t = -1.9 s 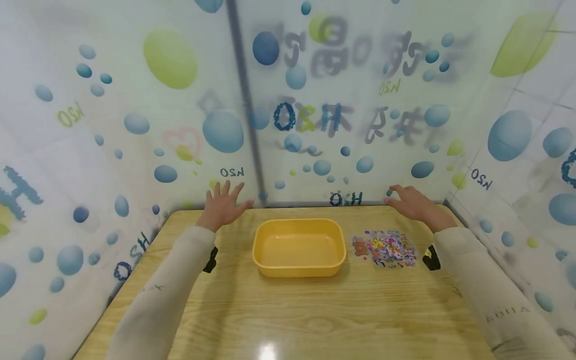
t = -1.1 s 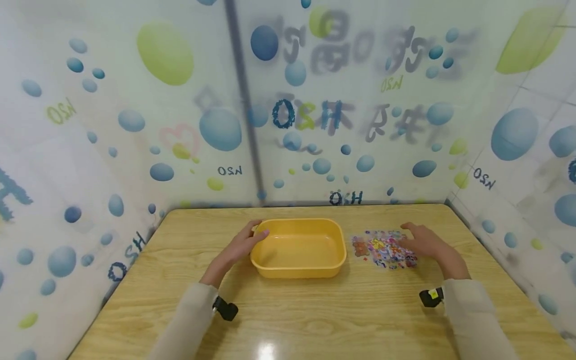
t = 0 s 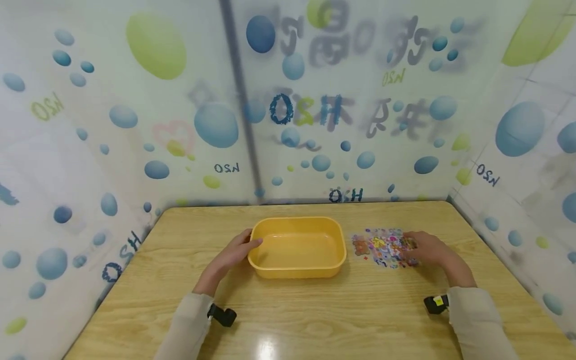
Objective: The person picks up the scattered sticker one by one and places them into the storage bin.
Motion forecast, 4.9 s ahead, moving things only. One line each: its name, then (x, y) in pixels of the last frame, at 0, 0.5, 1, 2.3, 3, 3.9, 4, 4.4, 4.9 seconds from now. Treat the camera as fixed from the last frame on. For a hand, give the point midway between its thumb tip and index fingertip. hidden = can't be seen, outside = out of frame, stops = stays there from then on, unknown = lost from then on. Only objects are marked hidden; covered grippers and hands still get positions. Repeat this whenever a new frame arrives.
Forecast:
clear sticker sheet with yellow cartoon figure: (388, 246) (388, 246) (388, 246) (388, 246) (388, 245) (387, 243) (387, 240) (388, 230) (381, 221)
right hand: (397, 246) (396, 250) (396, 252) (397, 249) (397, 246) (398, 238) (399, 235) (400, 226) (393, 219)

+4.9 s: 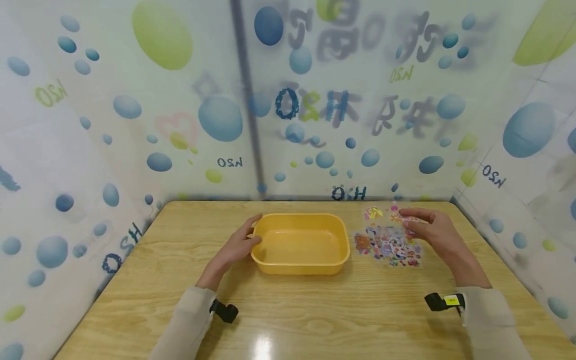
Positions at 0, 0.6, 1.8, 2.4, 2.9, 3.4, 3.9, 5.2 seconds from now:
clear sticker sheet with yellow cartoon figure: (385, 220) (374, 218) (317, 221) (305, 243) (298, 245) (300, 247) (304, 249) (306, 248)
right hand: (398, 217) (386, 214) (321, 213) (304, 228) (300, 234) (304, 244) (307, 249) (324, 231)

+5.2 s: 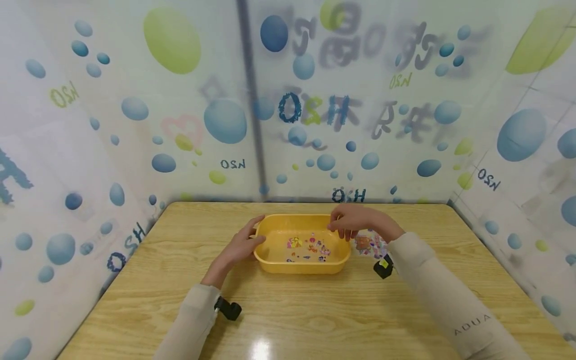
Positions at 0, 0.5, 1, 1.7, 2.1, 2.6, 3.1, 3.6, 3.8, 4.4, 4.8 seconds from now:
right hand: (325, 231) (352, 232) (367, 235) (375, 235) (388, 234) (399, 242) (397, 246) (397, 248) (397, 248) (398, 246) (399, 241)

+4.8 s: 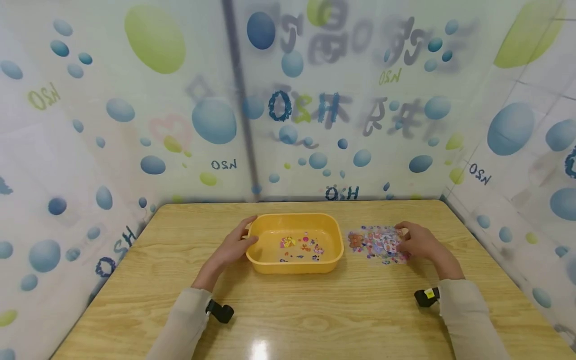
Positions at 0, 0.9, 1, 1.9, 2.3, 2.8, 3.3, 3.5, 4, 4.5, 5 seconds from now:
clear sticker sheet with small colorful gems: (386, 246) (387, 243) (387, 241) (385, 230) (382, 225) (379, 222) (372, 221) (367, 221) (347, 222) (324, 226) (310, 232)
right hand: (392, 238) (389, 237) (390, 235) (394, 221) (392, 217) (391, 213) (383, 211) (378, 210) (357, 209) (333, 212) (313, 217)

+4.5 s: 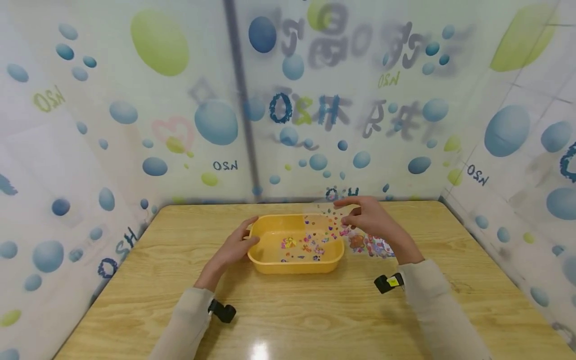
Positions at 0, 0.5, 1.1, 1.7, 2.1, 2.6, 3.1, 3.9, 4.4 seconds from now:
clear sticker sheet with small colorful gems: (325, 226) (311, 232) (302, 236) (302, 244) (299, 247) stops
right hand: (333, 212) (313, 217) (301, 219) (297, 230) (300, 234) (304, 247) (303, 246) (306, 235) (326, 231)

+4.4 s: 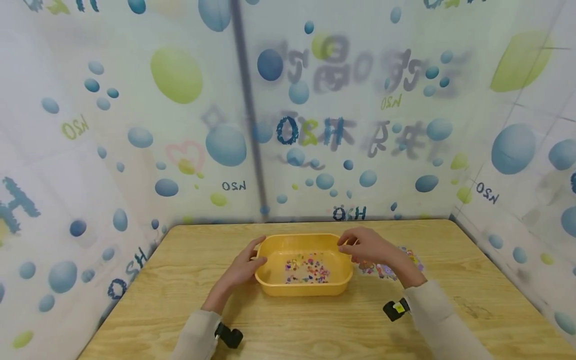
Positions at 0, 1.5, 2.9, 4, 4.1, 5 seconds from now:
right hand: (333, 248) (379, 251) (397, 261) (399, 265) (399, 266) (400, 270)

